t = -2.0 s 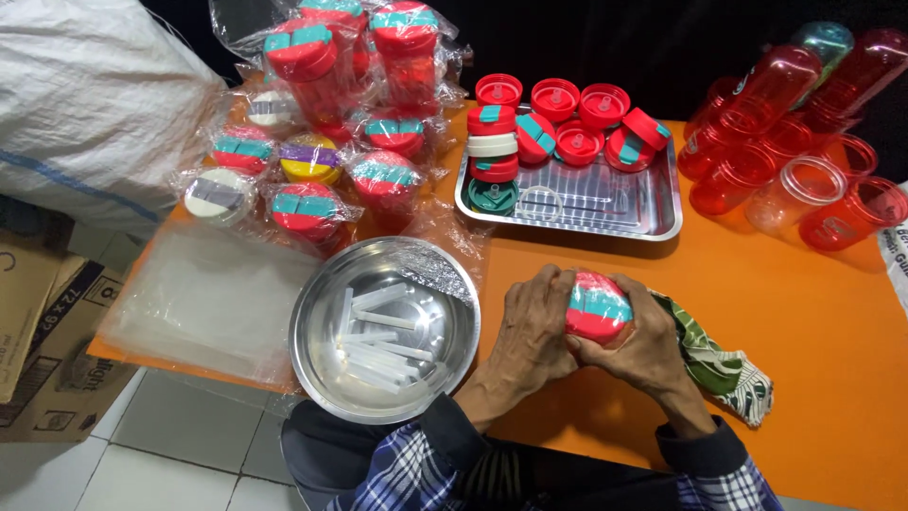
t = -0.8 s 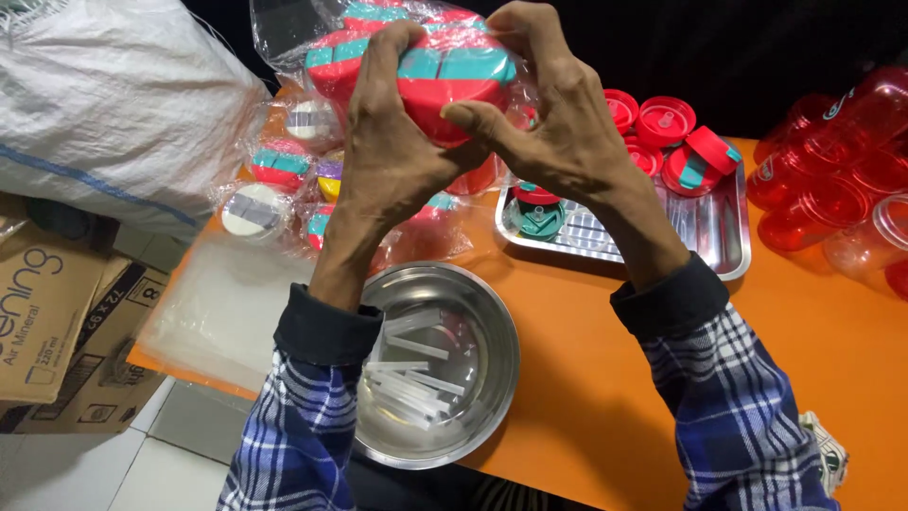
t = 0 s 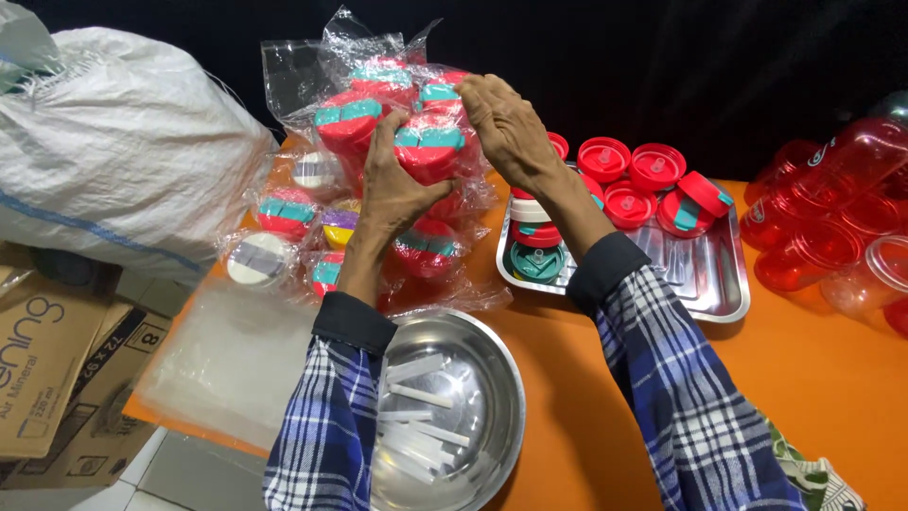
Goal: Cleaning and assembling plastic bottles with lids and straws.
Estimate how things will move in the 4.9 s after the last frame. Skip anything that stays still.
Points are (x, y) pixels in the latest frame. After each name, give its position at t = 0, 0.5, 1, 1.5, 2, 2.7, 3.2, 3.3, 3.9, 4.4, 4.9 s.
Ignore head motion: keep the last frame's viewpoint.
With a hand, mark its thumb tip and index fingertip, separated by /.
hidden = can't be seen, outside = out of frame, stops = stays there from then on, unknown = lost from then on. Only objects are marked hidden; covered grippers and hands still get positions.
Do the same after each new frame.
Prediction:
plastic-wrapped red bottle with red and teal lid: (430, 153) (430, 160) (418, 163) stops
left hand: (462, 177)/(410, 116) (451, 185)/(411, 122) (449, 190)/(392, 130) (458, 186)/(384, 132) (447, 196)/(378, 148) (452, 209)/(373, 150) (463, 192)/(362, 152) (463, 190)/(373, 145) (456, 184)/(393, 137) (469, 185)/(379, 131) (465, 192)/(367, 138)
right hand: (467, 98)/(458, 79) (446, 121)/(440, 111) (433, 135)/(439, 119) (433, 134)/(446, 121) (427, 129)/(445, 120) (445, 135)/(443, 143) (441, 141)/(429, 101) (443, 139)/(428, 124) (435, 123)/(433, 108) (433, 125)/(435, 98) (426, 122)/(438, 93)

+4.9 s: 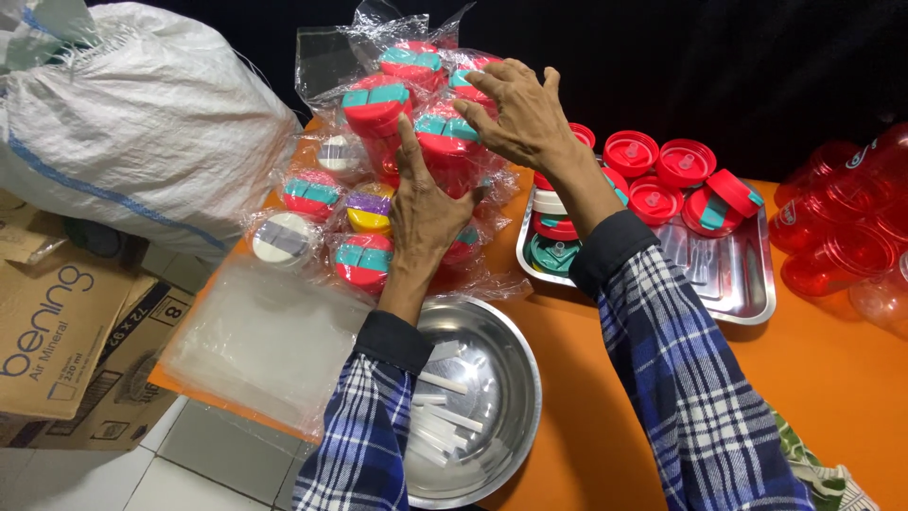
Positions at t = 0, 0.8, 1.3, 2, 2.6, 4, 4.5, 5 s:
translucent red bottle body with logo: (880, 165) (880, 165) (880, 165) (880, 165) (880, 165) (905, 163) (684, 340) (632, 343)
green and white patterned cloth: (821, 477) (821, 477) (821, 477) (821, 477) (821, 477) (821, 477) (821, 477) (772, 453)
left hand: (490, 178)/(397, 119) (415, 247)/(387, 173) (540, 309)/(535, 261) (665, 397)/(665, 365) (802, 291)/(831, 223) (806, 221)/(767, 197) (704, 324)/(719, 321) (621, 329)/(638, 325)
right hand: (455, 105)/(468, 76) (516, 118)/(521, 95) (557, 253)/(554, 245) (707, 368)/(713, 375) outside outside (730, 322)/(717, 297) (763, 490)/(776, 442)

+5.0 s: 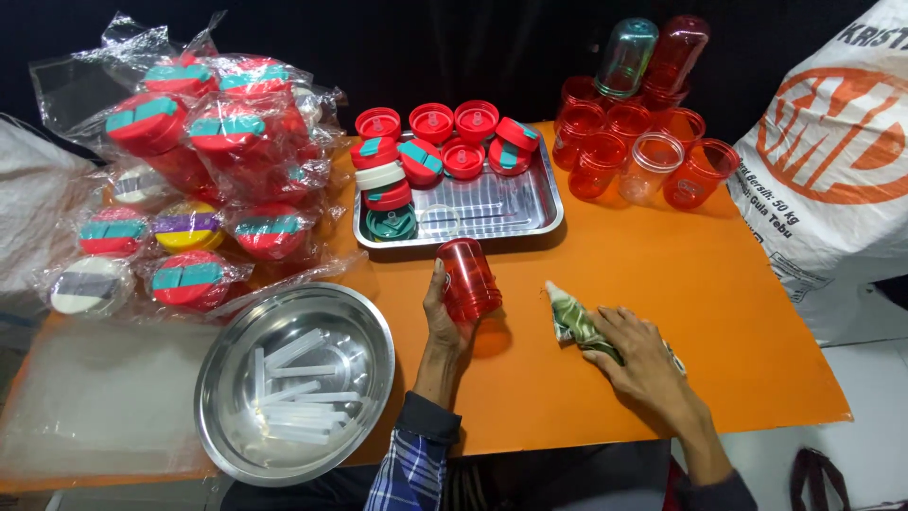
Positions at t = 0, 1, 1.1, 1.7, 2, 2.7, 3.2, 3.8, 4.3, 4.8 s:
translucent red bottle body with logo: (468, 278) (464, 267) (457, 265) (465, 268) (468, 279) (476, 287) (475, 283) (474, 276) (487, 283) (478, 284)
green and white patterned cloth: (585, 324) (495, 262) (486, 265) (486, 277) (474, 289) (477, 294) (474, 287) (476, 286) (473, 296) (469, 305)
left hand: (438, 264)/(459, 259) (445, 258)/(458, 251) (437, 257)/(450, 248) (449, 263)/(458, 251) (447, 262)/(462, 259) (439, 264)/(460, 259) (463, 263)/(461, 258) (467, 270)/(474, 246) (460, 264)/(469, 253) (465, 261)/(469, 255)
right hand: (586, 355)/(587, 315) (484, 292)/(478, 289) (469, 309)/(459, 293) (443, 328)/(463, 293) (439, 339)/(445, 291) (442, 330)/(482, 271) (447, 323)/(442, 287) (466, 342)/(473, 344) (454, 325)/(458, 287) (451, 325)/(457, 280)

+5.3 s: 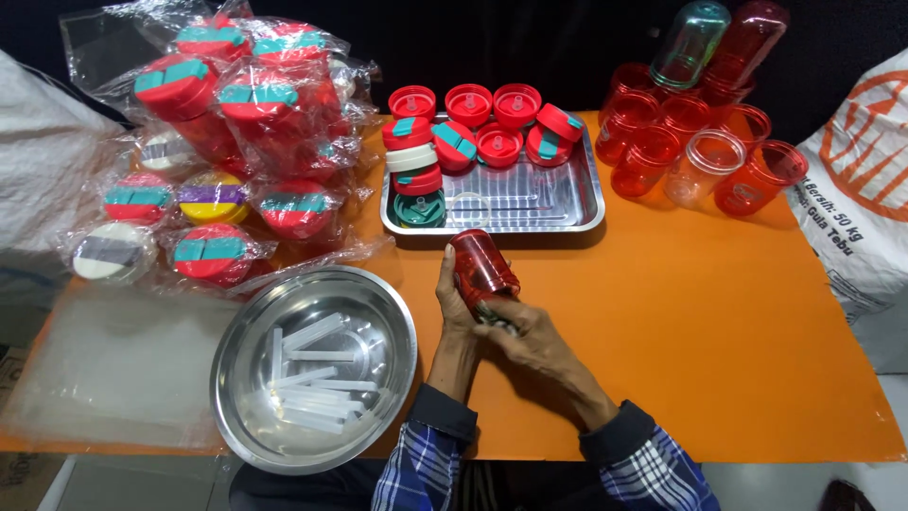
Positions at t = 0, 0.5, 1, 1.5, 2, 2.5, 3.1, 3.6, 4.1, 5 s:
translucent red bottle body with logo: (484, 271) (488, 266) (515, 281) (516, 279) (513, 277) (519, 274) (511, 274) (512, 271) (521, 281) (502, 270)
green and white patterned cloth: (495, 315) (581, 255) (545, 242) (546, 244) (542, 243) (551, 242) (543, 253) (545, 254) (556, 250) (531, 264)
left hand: (459, 248)/(483, 247) (467, 248)/(480, 245) (501, 261)/(512, 245) (500, 266)/(513, 244) (502, 263)/(512, 242) (508, 259)/(513, 240) (501, 259)/(507, 248) (503, 261)/(503, 239) (507, 267)/(515, 242) (490, 255)/(495, 235)
right hand: (479, 335)/(477, 311) (592, 259)/(590, 252) (548, 274)/(553, 242) (545, 272)/(538, 245) (546, 275)/(546, 245) (553, 268)/(535, 270) (550, 289)/(541, 250) (541, 280)/(540, 249) (555, 276)/(564, 246) (527, 293)/(534, 264)

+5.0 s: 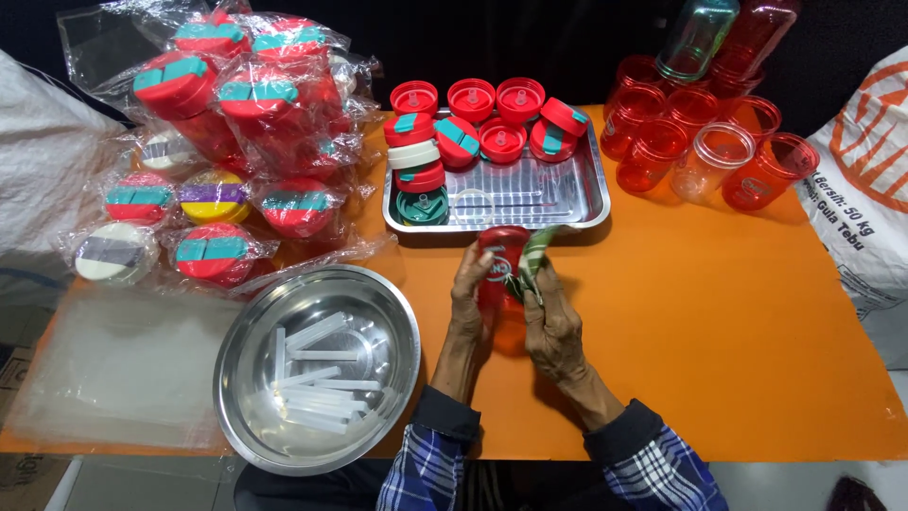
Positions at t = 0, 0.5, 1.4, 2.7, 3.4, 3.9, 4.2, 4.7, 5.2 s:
translucent red bottle body with logo: (504, 270) (489, 262) (521, 280) (517, 278) (533, 289) (515, 280) (488, 269) (520, 279) (530, 283)
green and white patterned cloth: (533, 263) (520, 271) (552, 251) (547, 262) (572, 294) (546, 281) (519, 301) (524, 288) (528, 287)
left hand: (491, 254)/(496, 234) (479, 250)/(481, 242) (518, 270)/(522, 244) (524, 274)/(524, 243) (531, 295)/(536, 247) (514, 273)/(514, 239) (474, 254)/(478, 248) (518, 272)/(502, 255) (536, 279)/(520, 253)
right hand: (529, 292)/(536, 262) (519, 292)/(519, 271) (553, 277)/(556, 244) (537, 288)/(543, 251) (569, 271)/(540, 281) (553, 283)/(542, 325) (532, 301)/(528, 312) (501, 314)/(499, 292) (475, 352)/(499, 313)

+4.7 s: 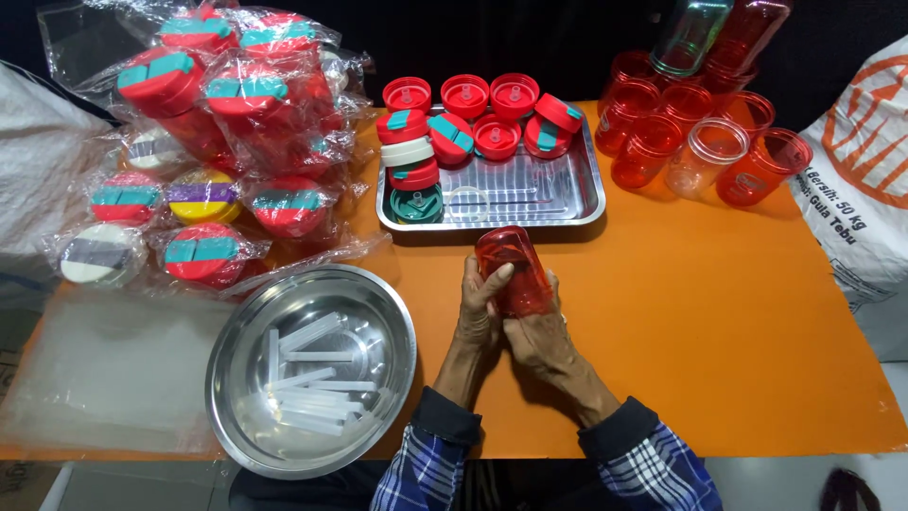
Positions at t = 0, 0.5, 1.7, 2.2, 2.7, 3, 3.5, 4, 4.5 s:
green and white patterned cloth: (519, 281) (523, 280) (540, 320) (627, 295) (607, 301) (640, 295) stops
left hand: (513, 265)/(497, 248) (532, 272)/(515, 246) (492, 249)/(485, 244) (473, 254)/(484, 241) (475, 252)/(494, 241) (480, 251)/(489, 241) (486, 252)/(501, 236) (489, 265)/(506, 245) (485, 289)/(498, 255)
right hand: (496, 307)/(495, 285) (470, 345)/(494, 307) (535, 285)/(528, 313) (638, 267)/(665, 258) (620, 255)/(648, 241) (527, 311)/(563, 235) (492, 286)/(556, 224) (498, 294)/(562, 226) (492, 300)/(551, 228)

